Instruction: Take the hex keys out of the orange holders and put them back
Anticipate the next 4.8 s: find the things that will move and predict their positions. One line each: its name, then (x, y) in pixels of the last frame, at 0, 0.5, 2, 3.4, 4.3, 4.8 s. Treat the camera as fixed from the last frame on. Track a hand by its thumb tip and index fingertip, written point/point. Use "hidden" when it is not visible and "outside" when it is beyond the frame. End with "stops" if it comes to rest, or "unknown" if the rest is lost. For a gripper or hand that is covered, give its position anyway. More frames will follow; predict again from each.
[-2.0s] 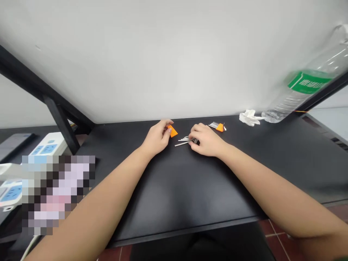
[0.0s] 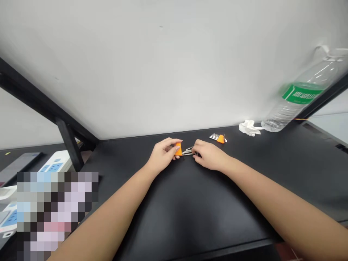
orange hex key holder: (178, 149) (177, 143) (178, 149) (182, 153) (181, 151) (183, 155)
left hand: (182, 146)/(183, 142) (180, 145)/(177, 143) (182, 147)/(178, 148) (186, 153)/(181, 153) (186, 150)/(181, 151) (187, 153)/(183, 154)
right hand: (197, 155)/(196, 157) (202, 142)/(199, 144) (199, 153)/(198, 155) (199, 148)/(196, 149) (197, 145)/(192, 149) (194, 153)/(185, 154)

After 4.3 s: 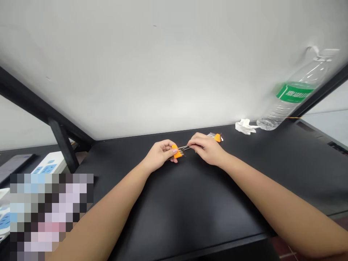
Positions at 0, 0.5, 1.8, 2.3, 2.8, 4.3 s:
right hand: (193, 145)/(188, 149) (190, 153)/(180, 154) (191, 151)/(186, 153) (189, 155)/(185, 158) (194, 146)/(192, 148) (193, 150)/(192, 155)

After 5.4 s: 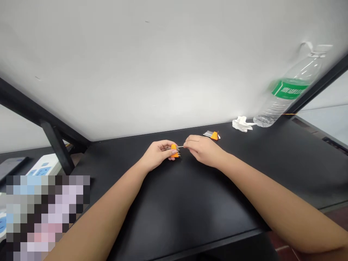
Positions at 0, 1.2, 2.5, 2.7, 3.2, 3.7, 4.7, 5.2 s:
thinnest silver hex key: hidden hidden (190, 148) (192, 150) (182, 150) stops
right hand: (191, 147)/(184, 152) (190, 149)/(182, 153) (194, 148)/(193, 147) (200, 152)/(200, 154) (192, 154)/(192, 156) (192, 154)/(191, 156) (192, 154)/(189, 156) (191, 156)/(189, 157)

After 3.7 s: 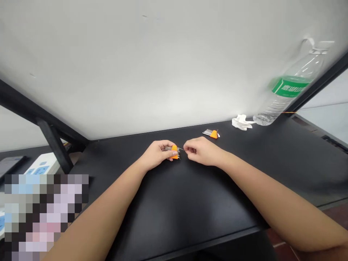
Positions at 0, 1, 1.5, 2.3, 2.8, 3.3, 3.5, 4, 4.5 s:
orange hex key holder: (175, 152) (175, 153) (175, 153) (177, 154) (179, 148) (176, 143) stops
slim silver hex key: hidden hidden hidden hidden hidden (185, 149) (189, 159) stops
left hand: (179, 152)/(177, 151) (179, 152)/(177, 152) (179, 153)/(177, 152) (181, 156)/(179, 154) (180, 152)/(181, 148) (176, 146)/(170, 132) (177, 145)/(169, 130) (176, 142)/(167, 127) (176, 142)/(167, 124)
right hand: (191, 152)/(190, 155) (191, 153)/(188, 155) (190, 154)/(188, 156) (178, 149)/(183, 147) (182, 146)/(184, 147) (188, 140)/(189, 142) stops

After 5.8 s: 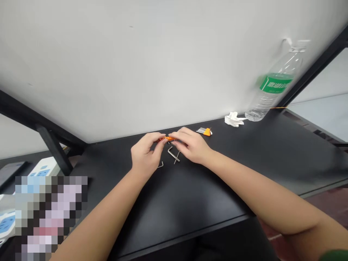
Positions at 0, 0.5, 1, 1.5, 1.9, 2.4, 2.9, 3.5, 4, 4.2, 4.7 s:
orange hex key holder: (169, 138) (169, 144) (179, 128) (184, 127) (170, 142) (160, 138) (162, 141) (162, 146) (171, 151) stops
largest silver hex key: (173, 154) (173, 154) (173, 154) (173, 154) (173, 154) (173, 154) (175, 156) (174, 139) (173, 137) (173, 137) (175, 140)
thick silver hex key: hidden hidden hidden hidden (172, 154) (172, 154) (174, 148) (173, 135) (172, 135) (172, 135) (171, 146)
thinnest silver hex key: hidden hidden (186, 145) (186, 145) (182, 171) stops
left hand: (166, 140)/(165, 136) (167, 141)/(167, 136) (174, 147)/(175, 148) (174, 149)/(175, 141) (167, 144)/(170, 141) (160, 140)/(157, 139) (162, 142)/(165, 142) (164, 144)/(163, 147) (173, 150)/(172, 152) (172, 149)/(171, 151) (171, 147)/(171, 150)
right hand: (175, 142)/(168, 137) (171, 147)/(169, 149) (181, 130)/(179, 133) (184, 126)/(183, 129) (175, 135)/(177, 141) (185, 156)/(179, 156) (182, 156)/(183, 157) (174, 137)/(174, 140) (176, 135)/(175, 138) (175, 136)/(174, 138) (172, 144)/(173, 152)

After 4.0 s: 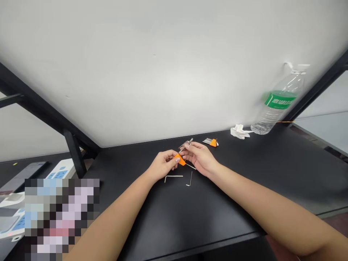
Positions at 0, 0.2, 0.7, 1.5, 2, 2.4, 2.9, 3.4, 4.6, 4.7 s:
orange hex key holder: (180, 159) (181, 159) (179, 158) (178, 158) (178, 154) (171, 150) (169, 149) (169, 149) (175, 152) (175, 153)
largest silver hex key: (185, 146) (185, 147) (186, 149) (179, 150) (181, 147) (173, 144) (172, 144) (172, 144) (178, 146) (178, 147)
thick silver hex key: (184, 144) (185, 145) (183, 155) (179, 171) (179, 171) (179, 171) (179, 171) (183, 153) (182, 149) (182, 150)
left hand: (182, 158)/(180, 160) (182, 158)/(180, 160) (180, 156)/(180, 158) (180, 155)/(178, 154) (183, 161)/(182, 149) (176, 154)/(172, 140) (175, 155)/(171, 144) (175, 156)/(171, 145) (180, 159)/(176, 148) (180, 159)/(177, 148)
right hand: (186, 145)/(184, 147) (185, 146)/(183, 148) (181, 153)/(182, 160) (183, 154)/(174, 150) (184, 151)/(179, 151) (185, 153)/(182, 150) (183, 169)/(182, 170) (187, 156)/(177, 148) (183, 149)/(181, 147) (184, 150)/(180, 149)

